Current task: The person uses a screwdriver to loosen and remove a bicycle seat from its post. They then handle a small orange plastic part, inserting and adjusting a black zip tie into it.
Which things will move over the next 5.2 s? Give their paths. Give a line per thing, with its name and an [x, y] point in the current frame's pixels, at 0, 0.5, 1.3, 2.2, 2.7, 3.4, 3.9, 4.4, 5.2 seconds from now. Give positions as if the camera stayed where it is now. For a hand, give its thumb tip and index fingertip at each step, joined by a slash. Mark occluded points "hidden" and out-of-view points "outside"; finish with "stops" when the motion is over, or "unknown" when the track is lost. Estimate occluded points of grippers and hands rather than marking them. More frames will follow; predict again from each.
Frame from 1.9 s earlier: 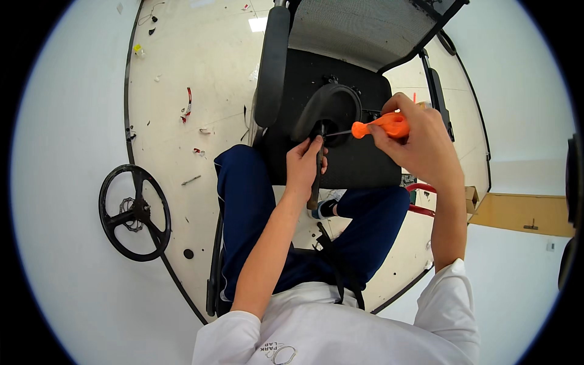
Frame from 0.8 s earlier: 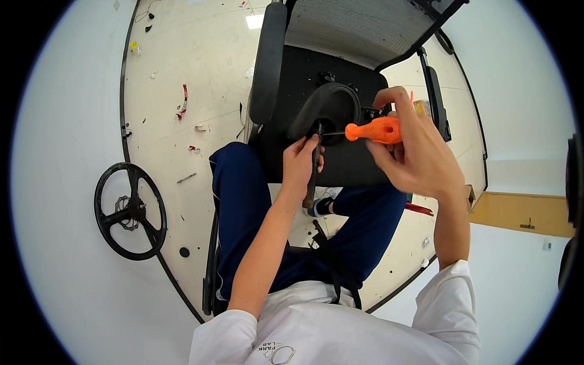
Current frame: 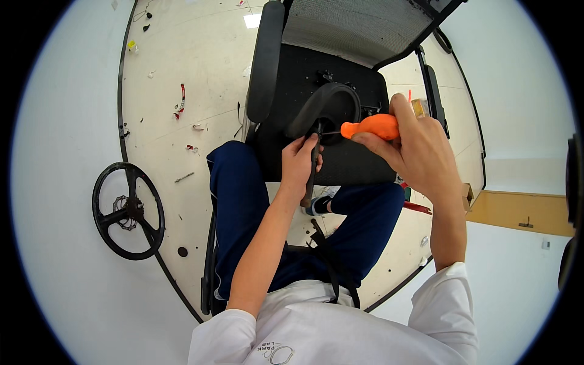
black bicycle saddle with seat post: [323, 109] [316, 112] [304, 115] [284, 125] [295, 89] [311, 83] [323, 86] [311, 83] [311, 84]
orange-handled screwdriver: [362, 129] [365, 132] [383, 151] [372, 147] stops
right hand: [359, 138]/[394, 118] [369, 142]/[389, 124] [399, 157]/[393, 163] [343, 110]/[344, 101] [358, 121]/[360, 116] [354, 116]/[356, 116] [339, 130]/[339, 125] [334, 108]/[335, 106] [320, 102]/[322, 100]

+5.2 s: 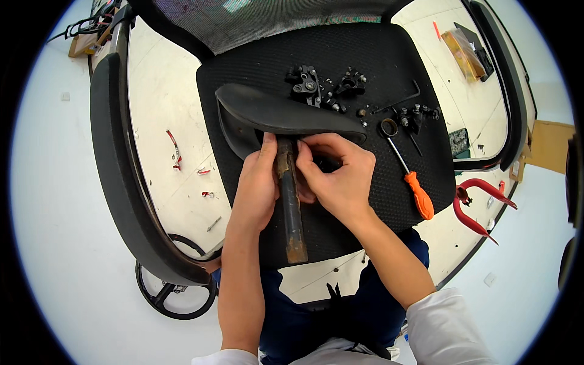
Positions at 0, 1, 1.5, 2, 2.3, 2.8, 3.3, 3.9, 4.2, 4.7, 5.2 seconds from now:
black bicycle saddle with seat post: [278, 117] [253, 180] [282, 144] [308, 139] [323, 160] [331, 152] [331, 145] [324, 145] [326, 143] [326, 131] [326, 131]
left hand: [265, 129]/[302, 155] [293, 191]/[292, 196] [284, 164]/[287, 174] [292, 198]/[289, 177] [256, 197]/[223, 167] [291, 167]/[277, 163] [278, 162]/[264, 151] [277, 158]/[264, 146] [263, 163]/[255, 151] [224, 287]/[283, 256] [328, 300]/[322, 273]
right hand: [304, 148]/[307, 140] [382, 134]/[385, 126] [374, 134]/[373, 129] [413, 122]/[416, 117] [412, 129]/[417, 118] [414, 125]/[417, 117] [413, 124]/[417, 118] [410, 120]/[413, 115] [410, 124]/[419, 111] [416, 232]/[394, 209] [359, 313]/[323, 285]

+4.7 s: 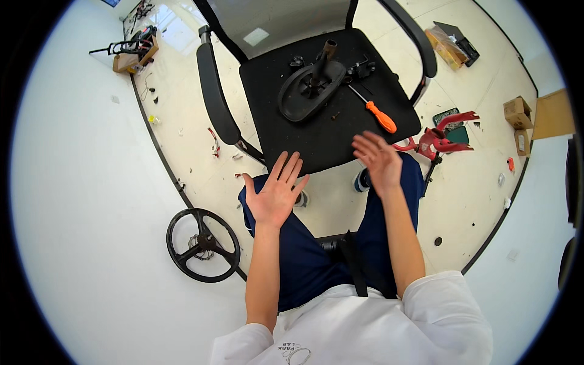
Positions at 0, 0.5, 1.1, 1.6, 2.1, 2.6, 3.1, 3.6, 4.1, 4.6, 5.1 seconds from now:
hex key set in orange holder: [406, 198] [406, 198] [406, 198] [406, 198] [406, 198] [406, 198] [406, 198] [406, 198] [428, 198] [462, 171] [307, 126]
clear plastic sleeve: hidden [396, 205] [396, 205] [396, 205] [396, 205] [396, 205] [396, 205] [396, 207] [417, 205] [460, 195] [335, 155]
left hand: [243, 172]/[285, 153] [321, 194]/[315, 172] [285, 188]/[295, 184] [280, 200]/[293, 198] [286, 199]/[296, 198] [288, 202]/[294, 202] [280, 201]/[276, 208] [313, 202]/[307, 205] [321, 206]/[316, 210] [393, 160]/[395, 152] [294, 124]/[295, 126]
right hand: [382, 140]/[364, 131] [333, 168]/[307, 153] [403, 153]/[403, 146] [436, 154]/[440, 154] [411, 185]/[410, 187] [381, 230]/[379, 233] [367, 232]/[369, 233] [394, 204]/[395, 212] [416, 198]/[413, 200] [444, 169]/[438, 179] [327, 149]/[338, 152]

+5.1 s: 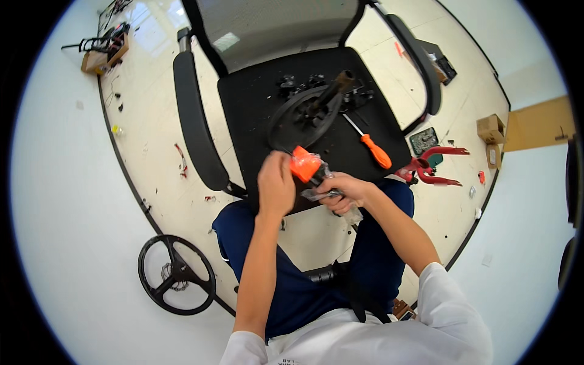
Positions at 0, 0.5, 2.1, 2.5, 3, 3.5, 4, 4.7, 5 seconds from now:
hex key set in orange holder: [306, 165] [278, 139] [295, 148] [294, 149] [295, 150] [289, 153] [283, 154] stops
clear plastic sleeve: [338, 201] [355, 143] [352, 128] stops
small black hex key: hidden hidden hidden hidden [290, 133] [298, 97] [314, 163] [306, 136] [303, 133]
left hand: [286, 158]/[286, 158] [260, 134]/[262, 138] [282, 135]/[280, 139] [289, 138]/[281, 139] [290, 141]/[282, 141] [282, 144]/[274, 145] [315, 174]/[316, 171] [294, 142]/[293, 140] [292, 139]/[291, 135]
right hand: [322, 186]/[333, 190] [348, 152]/[349, 147] [306, 162]/[307, 164] [305, 161]/[307, 160] [293, 129]/[293, 127] [302, 81]/[299, 83] [314, 152]/[314, 150] [311, 132]/[314, 136] [310, 132]/[314, 137]

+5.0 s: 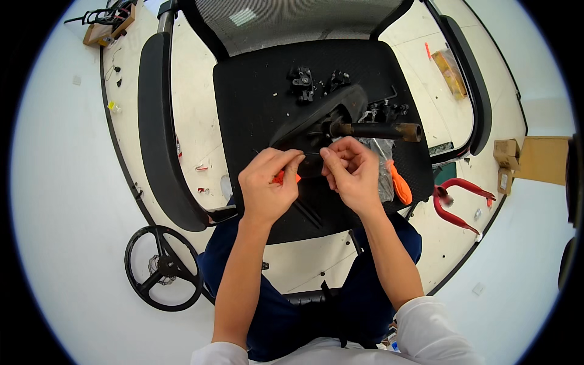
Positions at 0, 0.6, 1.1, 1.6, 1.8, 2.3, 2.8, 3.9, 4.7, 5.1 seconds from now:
small black hex key: [313, 152] [332, 144] [324, 164] [321, 153] [323, 151] [322, 148] [323, 146] [328, 135] [339, 163] [337, 166]
left hand: [298, 158]/[297, 154] [276, 169]/[267, 164] [306, 164]/[306, 158] [320, 155]/[320, 151] [319, 155]/[320, 150] [319, 152]/[319, 148] [318, 153]/[318, 148] [325, 133]/[325, 136] [332, 168]/[338, 163] [329, 170]/[336, 167]
right hand: [323, 153]/[326, 158] [330, 153]/[333, 157] [334, 166]/[337, 169] [314, 186]/[323, 189] [314, 184]/[323, 187] [311, 184]/[320, 185] [310, 183]/[319, 184] [318, 175]/[317, 169] [345, 164]/[342, 156] [340, 167]/[341, 161]

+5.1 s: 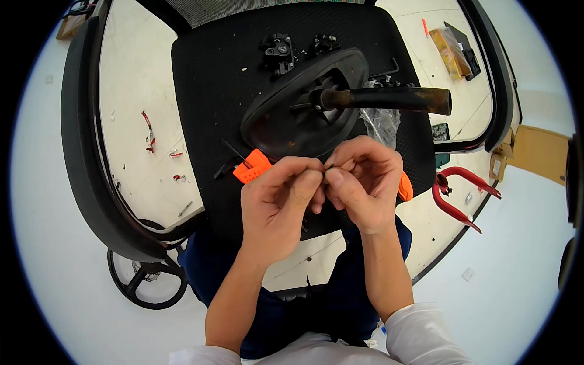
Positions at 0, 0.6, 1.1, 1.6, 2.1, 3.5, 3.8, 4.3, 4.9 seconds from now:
hex key set in orange holder: [253, 168] [253, 168] [255, 175] [255, 168] [216, 85] [248, 112] [256, 103] [262, 103] [271, 107]
small black hex key: [325, 170] [296, 165] [272, 156] [288, 134] [268, 145] [272, 95] [267, 88] [270, 92] [289, 88]
left hand: [314, 176]/[324, 169] [252, 154]/[248, 141] [237, 168]/[234, 161] [276, 179]/[241, 178] [246, 106]/[211, 79] [267, 123]/[226, 86] [284, 113]/[233, 80] [291, 114]/[247, 88] [291, 116]/[251, 94]
right hand: [329, 173]/[330, 165] [303, 163]/[302, 161] [280, 160]/[272, 150] [288, 136]/[285, 115] [281, 144]/[280, 140] [297, 83]/[313, 66] [282, 74]/[291, 65] [289, 127]/[280, 94] [302, 95]/[310, 81]

